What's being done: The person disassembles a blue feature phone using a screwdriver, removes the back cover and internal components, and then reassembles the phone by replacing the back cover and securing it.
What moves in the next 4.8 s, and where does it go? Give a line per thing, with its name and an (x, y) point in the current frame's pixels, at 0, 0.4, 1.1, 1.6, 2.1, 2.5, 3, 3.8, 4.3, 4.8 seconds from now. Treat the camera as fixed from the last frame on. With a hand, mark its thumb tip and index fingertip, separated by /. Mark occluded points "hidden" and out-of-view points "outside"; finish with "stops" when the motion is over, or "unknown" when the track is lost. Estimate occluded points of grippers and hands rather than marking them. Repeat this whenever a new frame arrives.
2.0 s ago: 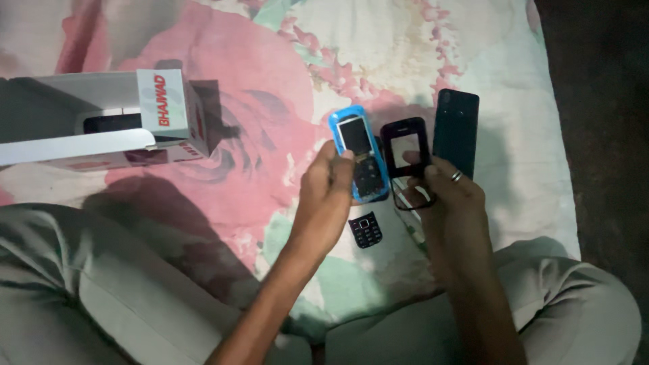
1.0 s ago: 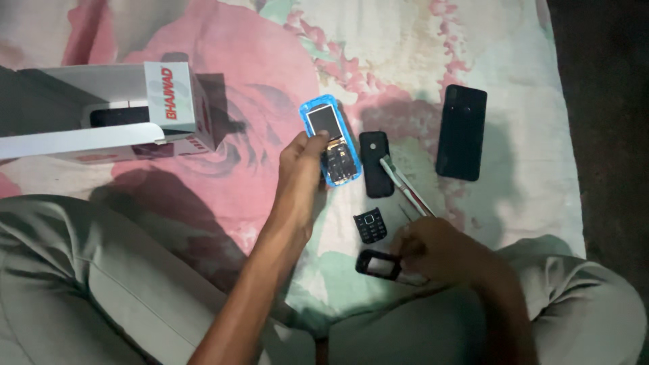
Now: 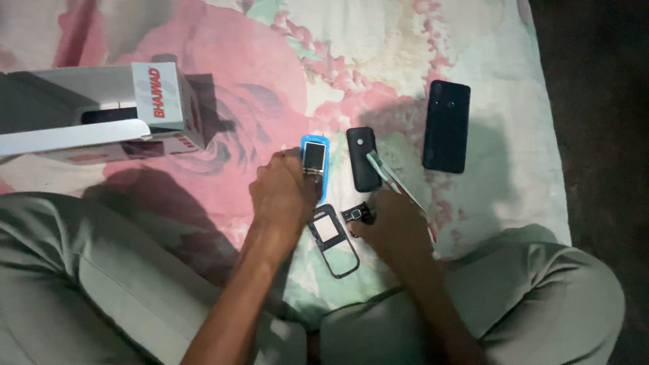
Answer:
blue feature phone body: (314, 169) (295, 146) stops
black phone front cover: (334, 240) (334, 240) (344, 202) (358, 160) (345, 153) (346, 148) (345, 148) (346, 149) (380, 141) (390, 148)
rubber phone keypad: (358, 215) (381, 193) (383, 165) (367, 167) (354, 173) (358, 171) (359, 174) (352, 177) (383, 169) (386, 176)
left hand: (308, 176)/(300, 167) (328, 228)/(307, 203) (339, 184)/(327, 184) (340, 131)/(370, 138) (309, 118)/(366, 131) (310, 116)/(375, 128) (312, 114)/(375, 124) (316, 114)/(384, 132) (375, 160)/(380, 151) (378, 169)/(373, 162)
right hand: (354, 226)/(377, 215) (373, 200)/(383, 204) (396, 174)/(394, 161) (379, 176)/(388, 157) (376, 175)/(382, 162) (382, 173)/(391, 163) (377, 177)/(386, 174) (370, 179)/(376, 173) (399, 169)/(393, 168) (393, 169)/(394, 159)

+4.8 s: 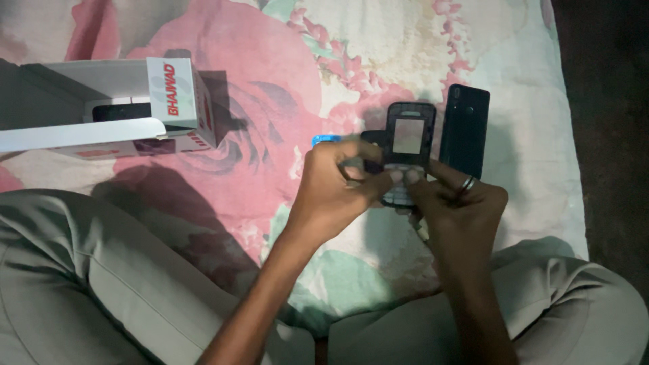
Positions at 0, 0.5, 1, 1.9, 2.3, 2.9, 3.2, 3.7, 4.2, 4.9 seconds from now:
blue feature phone body: (326, 140) (326, 140) (326, 140) (346, 168) (362, 163) (370, 171) (373, 164) (372, 165) (372, 163) (376, 167)
black phone front cover: (408, 155) (392, 150) (406, 148) (399, 162) (388, 162) (381, 164) stops
rubber phone keypad: (403, 185) (391, 178) (403, 175) (400, 184) (399, 188) (388, 189) stops
left hand: (395, 177)/(390, 170) (385, 168)/(370, 184) (338, 135)/(326, 155) (345, 165)/(335, 155) (356, 146)/(360, 134) (354, 138)/(359, 137) (356, 138)/(354, 135) (354, 137)/(370, 137) (363, 144)/(368, 139) (371, 151)/(367, 137)
right hand: (410, 177)/(411, 166) (419, 167)/(384, 151) (437, 160)/(395, 142) (404, 177)/(407, 135) (381, 187)/(402, 130) (375, 196)/(393, 135) (378, 195)/(397, 136) (376, 193)/(401, 138) (373, 191)/(396, 144) (366, 192)/(396, 150)

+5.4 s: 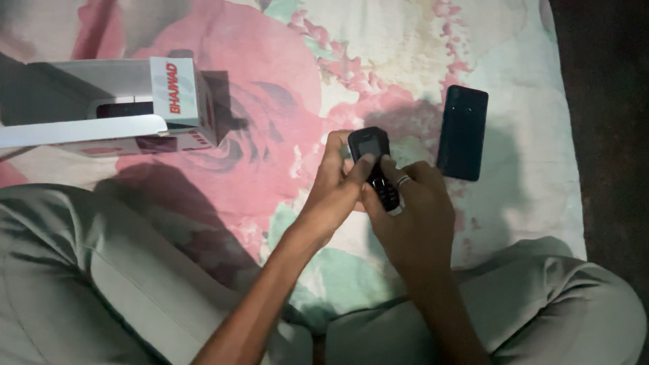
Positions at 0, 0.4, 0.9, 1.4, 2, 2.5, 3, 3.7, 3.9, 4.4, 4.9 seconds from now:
blue feature phone body: (374, 170) (388, 199) (392, 209) (389, 196) (373, 173) (378, 168) (385, 161) (395, 154) (395, 149) (401, 172) (381, 178)
black phone front cover: (374, 168) (388, 198) (392, 208) (389, 195) (373, 172) (377, 167) (380, 167) (394, 160) (394, 158) (400, 180) (380, 180)
rubber phone keypad: (384, 192) (386, 224) (386, 234) (387, 220) (379, 199) (390, 190) (400, 179) (414, 167) (418, 163) (419, 182) (392, 169)
left hand: (369, 157)/(364, 144) (387, 188)/(389, 168) (390, 207)/(388, 182) (379, 195)/(383, 171) (360, 172)/(356, 153) (369, 161)/(364, 140) (365, 161)/(360, 155) (370, 147)/(382, 141) (360, 140)/(374, 134) (394, 172)/(404, 161) (364, 168)/(374, 168)
right hand: (368, 190)/(387, 159) (413, 163)/(406, 157) (409, 175)/(406, 172) (405, 169)/(402, 166) (393, 174)/(390, 173) (407, 187)/(404, 182) (406, 172)/(402, 163) (420, 170)/(417, 152) (439, 159)/(424, 147) (441, 170)/(428, 167) (418, 171)/(403, 164)

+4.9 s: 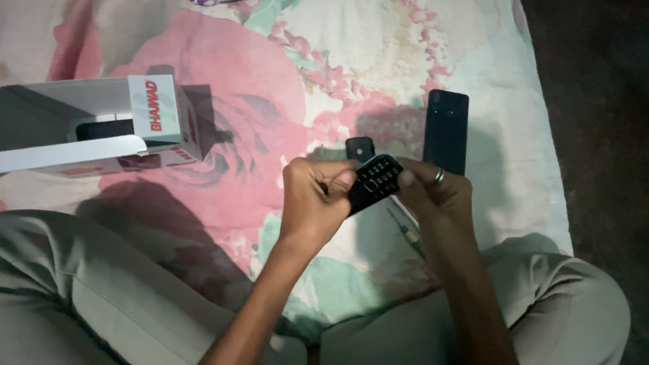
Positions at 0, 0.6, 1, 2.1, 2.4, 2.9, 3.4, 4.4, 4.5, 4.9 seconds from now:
blue feature phone body: (368, 185) (363, 203) (360, 197) (387, 201) (387, 200) (384, 196) (386, 189) (368, 181) (367, 180) (377, 176)
black phone front cover: (367, 187) (360, 202) (357, 197) (395, 198) (394, 198) (389, 195) (387, 189) (368, 180) stops
rubber phone keypad: (378, 175) (366, 176) (361, 170) (383, 171) (383, 170) (382, 167) (380, 165) (357, 158) (356, 157) hidden
left hand: (351, 175)/(361, 175) (353, 170)/(365, 165) (347, 167)/(358, 160) (371, 184)/(374, 178) (370, 183)/(374, 177) (362, 187)/(365, 177) (362, 179)/(361, 178) (340, 172)/(351, 161) (339, 170)/(349, 159) (351, 163)/(364, 147)
right hand: (404, 176)/(389, 169) (390, 181)/(379, 175) (368, 193)/(367, 182) (397, 176)/(379, 182) (397, 172)/(377, 176) (380, 197)/(370, 166) (368, 195)/(377, 159) (362, 193)/(358, 170) (361, 193)/(358, 171) (379, 188)/(384, 167)

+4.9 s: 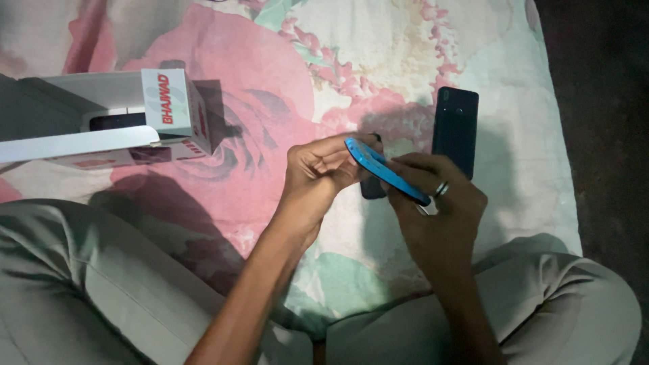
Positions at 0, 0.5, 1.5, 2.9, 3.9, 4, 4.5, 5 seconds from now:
blue feature phone body: (386, 172) (390, 170) (369, 194) (287, 156) (293, 157) (293, 158) (297, 159) (299, 161)
black phone front cover: (380, 176) (387, 177) (369, 194) hidden hidden hidden hidden hidden
green-handled screwdriver: hidden hidden hidden (422, 237) (410, 196) (411, 198) (403, 207) (404, 206)
left hand: (360, 160)/(373, 143) (362, 154)/(374, 142) (352, 181)/(359, 175) (298, 140)/(297, 130) (295, 135)/(304, 126) (296, 135)/(305, 126) (298, 136)/(309, 128) (304, 137)/(314, 129)
right hand: (388, 184)/(393, 163) (387, 185)/(395, 167) (384, 186)/(373, 187) (411, 202)/(412, 195) (403, 196)/(413, 188) (401, 201)/(411, 193) (396, 210)/(402, 204) (398, 208)/(404, 198)

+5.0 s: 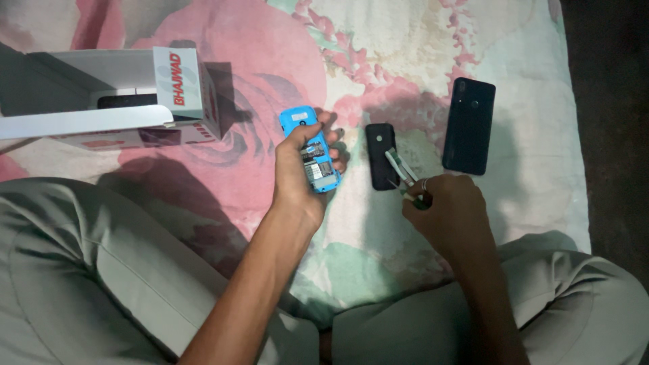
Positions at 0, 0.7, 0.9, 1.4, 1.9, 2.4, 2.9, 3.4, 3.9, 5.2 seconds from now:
blue feature phone body: (309, 150) (339, 146) (345, 144) (346, 143) (347, 144) (352, 137) (367, 124) (366, 121) (371, 124) (370, 124)
green-handled screwdriver: (414, 200) (435, 181) (430, 193) (404, 199) (403, 199) (409, 198) (439, 199) (450, 199) (446, 205) (454, 201)
left hand: (315, 126)/(325, 118) (331, 118)/(358, 116) (332, 114)/(363, 118) (333, 113)/(365, 120) (335, 113)/(364, 120) (349, 165)/(362, 113) (366, 185)/(368, 83) (366, 192)/(376, 84) stops
right hand: (407, 202)/(413, 192) (417, 187)/(423, 171) (413, 197)/(416, 178) (393, 206)/(391, 182) (390, 205)/(388, 183) (398, 203)/(398, 182) (424, 205)/(424, 182) (435, 208)/(438, 180) (428, 211)/(432, 191) (439, 203)/(453, 182)

